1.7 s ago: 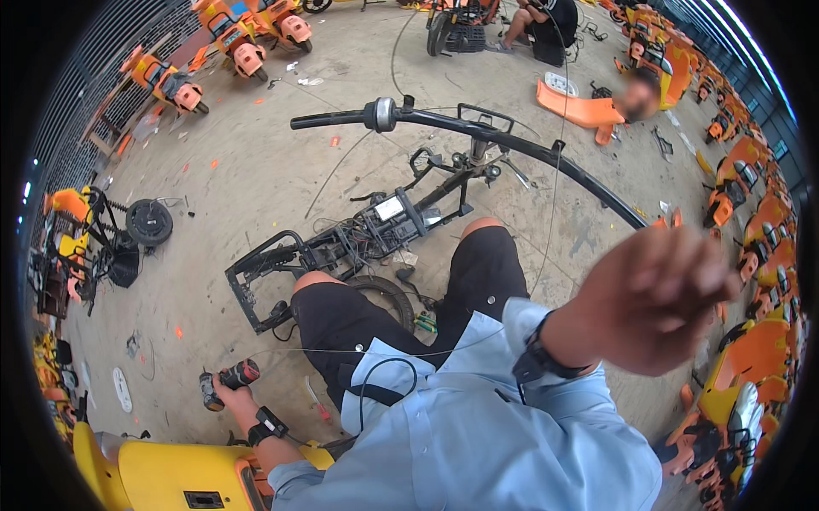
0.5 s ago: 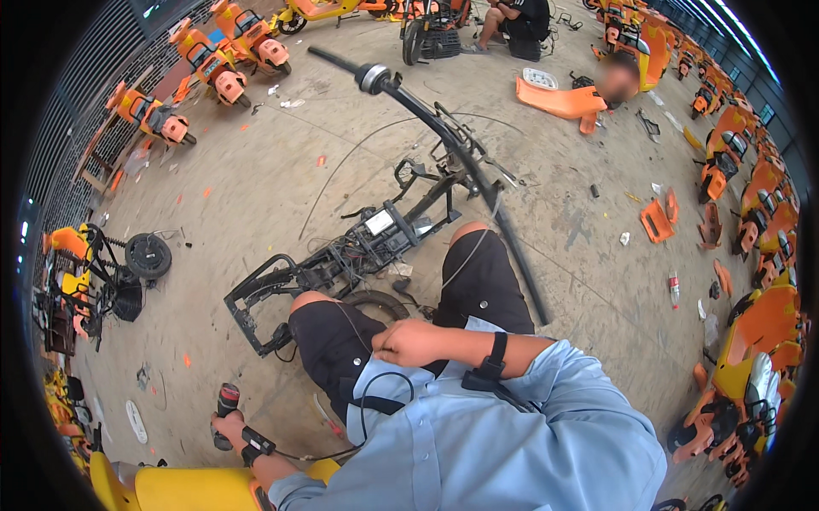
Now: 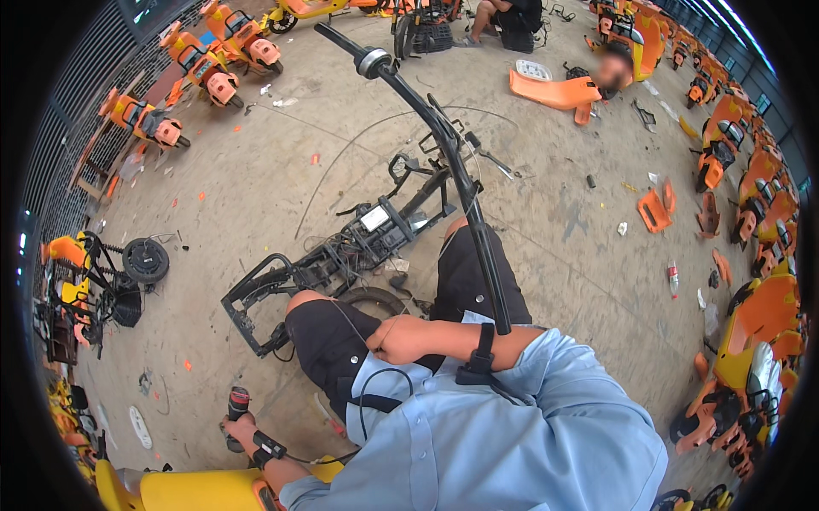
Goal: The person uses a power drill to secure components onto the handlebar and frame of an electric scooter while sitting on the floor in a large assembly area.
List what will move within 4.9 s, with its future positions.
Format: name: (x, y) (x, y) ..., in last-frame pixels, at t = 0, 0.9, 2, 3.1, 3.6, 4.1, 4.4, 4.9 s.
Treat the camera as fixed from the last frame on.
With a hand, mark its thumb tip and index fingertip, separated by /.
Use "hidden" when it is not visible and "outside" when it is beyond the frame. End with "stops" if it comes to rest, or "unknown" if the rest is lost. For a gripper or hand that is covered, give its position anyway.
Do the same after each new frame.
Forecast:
grey cordless drill: (237, 416) (242, 396) (249, 336) (283, 119) (287, 131) stops
thin metal brake cable: (466, 215) (465, 217) (471, 214) (469, 196) (494, 205) (532, 204) (561, 219) (567, 181)
round silver and black twist bell: (372, 63) (372, 63) (372, 63) (330, 126) (326, 133) stops
left hand: (238, 411)/(229, 412) (247, 391)/(239, 389) (239, 325)/(246, 319) (297, 113)/(298, 102) (305, 130)/(303, 121) stops
right hand: (379, 357)/(382, 352) (377, 352)/(371, 347) (533, 237)/(529, 228) (500, 220)/(500, 218) (343, 307)/(339, 305) (290, 333)/(287, 332) (403, 192)/(399, 194) (596, 188)/(597, 182)

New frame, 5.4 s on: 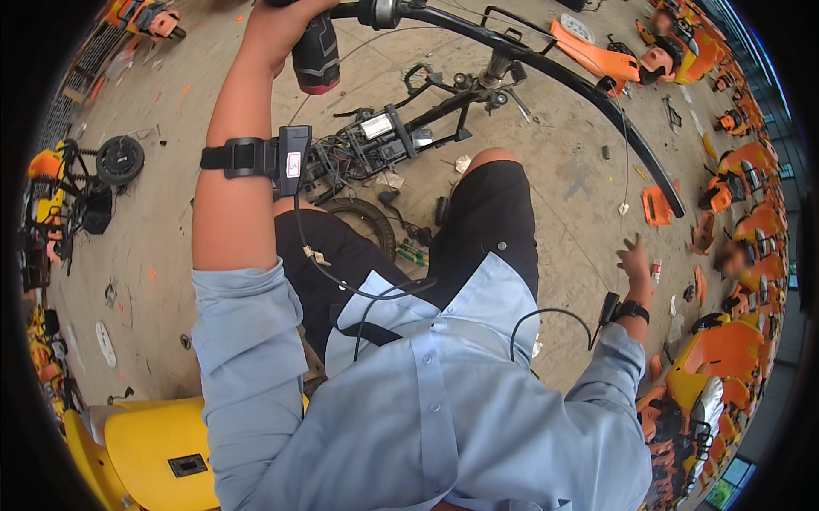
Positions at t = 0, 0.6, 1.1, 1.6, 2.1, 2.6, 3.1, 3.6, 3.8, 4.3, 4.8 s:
grey cordless drill: (311, 38) (294, 54) (305, 166) (306, 162) (311, 165) (247, 196) (201, 242) (188, 205) (180, 183) (187, 218) (206, 239)
black scooter frame with handlebar: (488, 84) (491, 89) (499, 82) (497, 72) (487, 73) (489, 49) (477, 42) (477, 57) (484, 64) (487, 56) (505, 69)
left hand: outside (282, 25)/(294, 7) (300, 153)/(311, 140) (305, 148)/(315, 139) (314, 152)/(324, 144) (233, 177)/(247, 168) (194, 228)/(198, 226) (184, 188)/(192, 190) (181, 166)/(189, 172) (187, 199)/(193, 202) (201, 221)/(207, 226)
right hand: (619, 246)/(631, 234) (655, 171)/(661, 150) (665, 176)/(669, 159) (669, 115)/(668, 107) (663, 92)/(667, 73) (658, 47)/(664, 47) (644, 37)/(646, 29) (628, 60)/(625, 23) (625, 74)/(643, 69) (662, 44)/(650, 19) (678, 83)/(675, 60)

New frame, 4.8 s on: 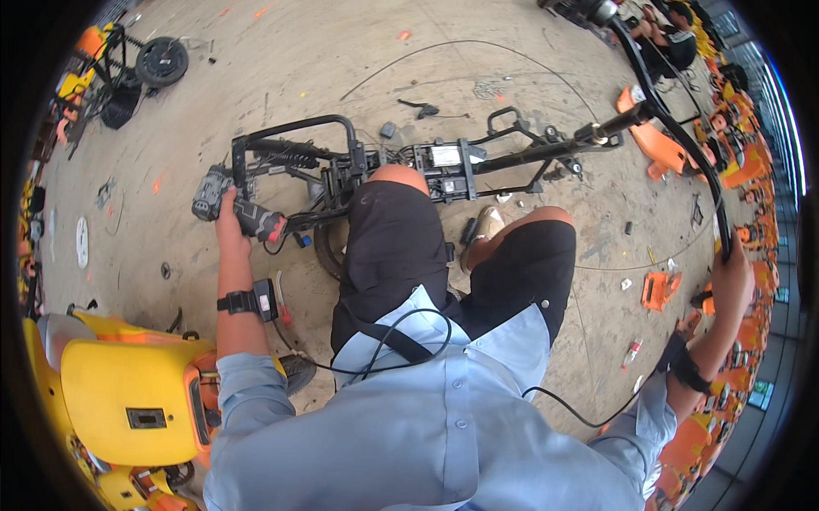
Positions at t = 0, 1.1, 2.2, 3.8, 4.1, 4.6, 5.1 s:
grey cordless drill: (233, 207) (239, 180) (533, 151) (537, 148) (532, 149) (525, 149) (507, 149)
black scooter frame with handlebar: (582, 138) (608, 158) (619, 154) (614, 157) (613, 160) (607, 157) (614, 158)
round silver and black twist bell: hidden (583, 2) outside outside outside outside outside
left hand: (233, 187)/(236, 191) (238, 162)/(254, 145) (571, 18)/outside (566, 19)/outside (557, 18)/outside (545, 9)/outside (529, 28)/(541, 10)
right hand: (725, 251)/(734, 231) (714, 232)/(721, 227) (516, 154)/(509, 132) (524, 147)/(513, 134) (520, 147)/(510, 136) (513, 146)/(504, 141) (492, 151)/(484, 146)

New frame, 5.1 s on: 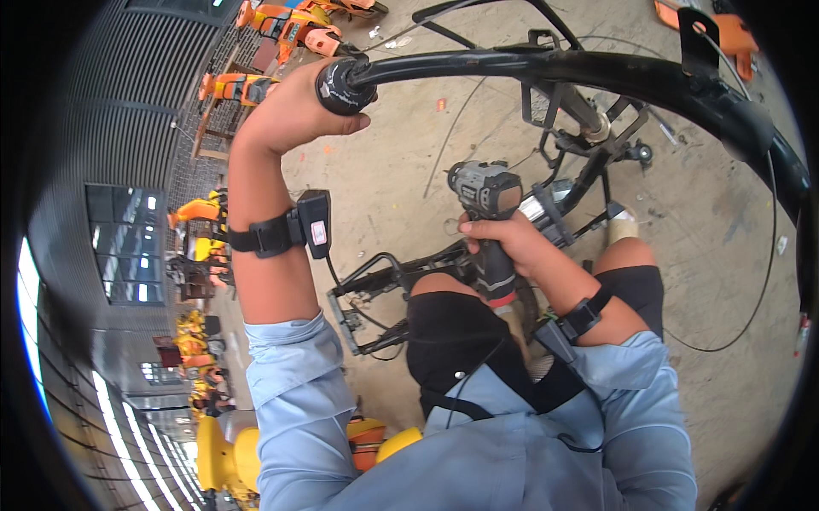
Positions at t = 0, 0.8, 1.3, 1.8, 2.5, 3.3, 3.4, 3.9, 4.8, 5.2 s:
grey cordless drill: (488, 212) (520, 242) (534, 228) (562, 209) (538, 253) (408, 200) (383, 184) (368, 128) (245, 177) (242, 184)
black scooter frame with handlebar: (599, 135) (566, 167) (574, 176) (590, 165) (545, 180) (467, 213) (473, 214) (482, 214) (491, 209) (483, 206)
round silver and black twist bell: (344, 86) (394, 75) hidden hidden (423, 74) (458, 55) (467, 49) (474, 34) (495, 30) (488, 28)
left hand: (362, 128)/(359, 100) (382, 99)/(362, 83) (356, 94)/(339, 92) (364, 88)/(338, 87) (386, 106)/(373, 93) (381, 116)/(382, 105) (384, 112)/(385, 102) (392, 104)/(391, 94) (394, 99)/(401, 92) (382, 90)/(382, 80)
right hand: (465, 229)/(464, 224) (502, 251)/(501, 247) (504, 246)/(506, 225) (528, 217)/(530, 202) (509, 269)/(503, 236) (419, 249)/(407, 187) (409, 242)/(403, 193) (397, 205)/(409, 134) (264, 219)/(250, 187) (251, 230)/(261, 173)

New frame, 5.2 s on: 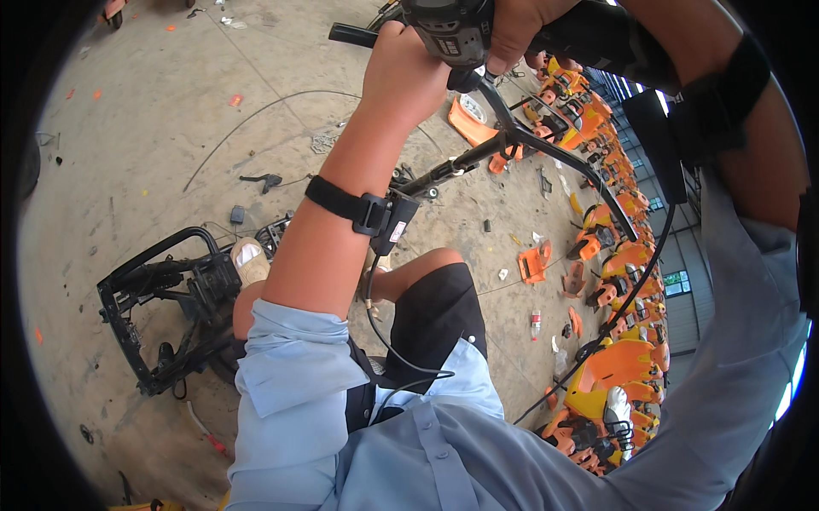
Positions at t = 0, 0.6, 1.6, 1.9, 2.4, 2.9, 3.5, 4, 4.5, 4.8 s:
grey cordless drill: (493, 26) (553, 52) (469, 33) (459, 24) (504, 6) (522, 24) (518, 45) (477, 167) (443, 161) (532, 156)
black scooter frame with handlebar: (439, 174) (435, 185) (432, 191) (438, 187) (490, 169) (454, 185) (458, 180) (507, 160) (484, 167) (439, 183)
left hand: (434, 59)/(449, 58) (432, 71)/(451, 48) (415, 49)/(420, 16) (435, 24)/outside (541, 207)/(554, 166) (479, 129)/(504, 127) (388, 60)/(385, 48) (390, 74)/(384, 64) stops
right hand: (515, 70)/(515, 53) (536, 73)/(533, 65) (521, 53)/(522, 24) (512, 43)/(517, 18) (538, 41)/(551, 23) (532, 57)/(543, 39) (539, 87)/(541, 58) (494, 196)/(515, 136) (391, 189)/(423, 144) (511, 177)/(482, 134)

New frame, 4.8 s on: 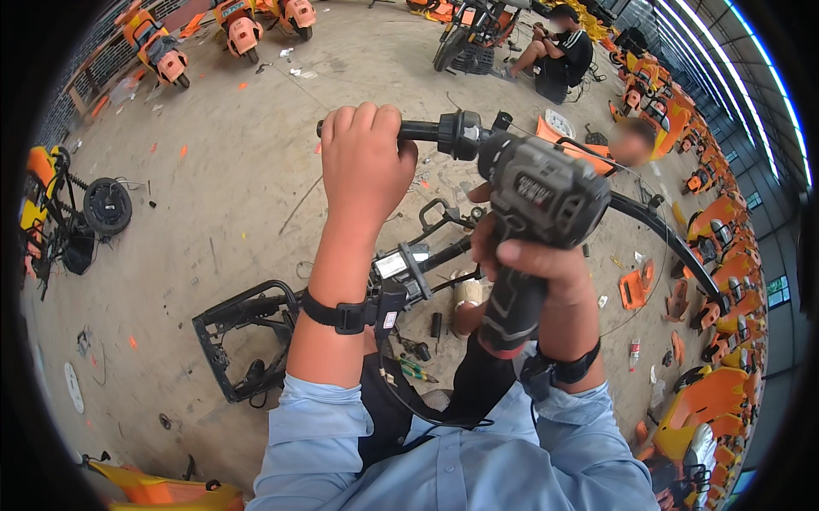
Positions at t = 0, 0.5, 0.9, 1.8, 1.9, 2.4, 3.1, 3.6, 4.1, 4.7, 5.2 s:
grey cordless drill: (535, 215) (424, 207) (436, 216) (423, 204) (415, 201) (408, 197) (408, 175) (402, 177) (404, 187) (420, 196) (435, 208)
black scooter frame with handlebar: (471, 240) (524, 217) (526, 215) (515, 224) (519, 222) (517, 223) (505, 231) (516, 232) (513, 238) stops
left hand: (401, 141)/(393, 128) (407, 139)/(406, 123) (404, 139)/(405, 120) (402, 146)/(411, 111) (401, 148)/(414, 110) (391, 146)/(408, 104) (388, 148)/(412, 108) (394, 150)/(410, 109) (381, 151)/(405, 110) (374, 150)/(406, 108) (372, 150)/(404, 108)
right hand: (502, 249)/(481, 197) (417, 241)/(469, 193) (422, 256)/(464, 195) (385, 240)/(456, 192) (380, 236)/(453, 191) (372, 226)/(447, 184) (360, 195)/(426, 174) (355, 197)/(420, 174) (362, 207)/(429, 174) (362, 218)/(433, 183) (379, 227)/(412, 219)

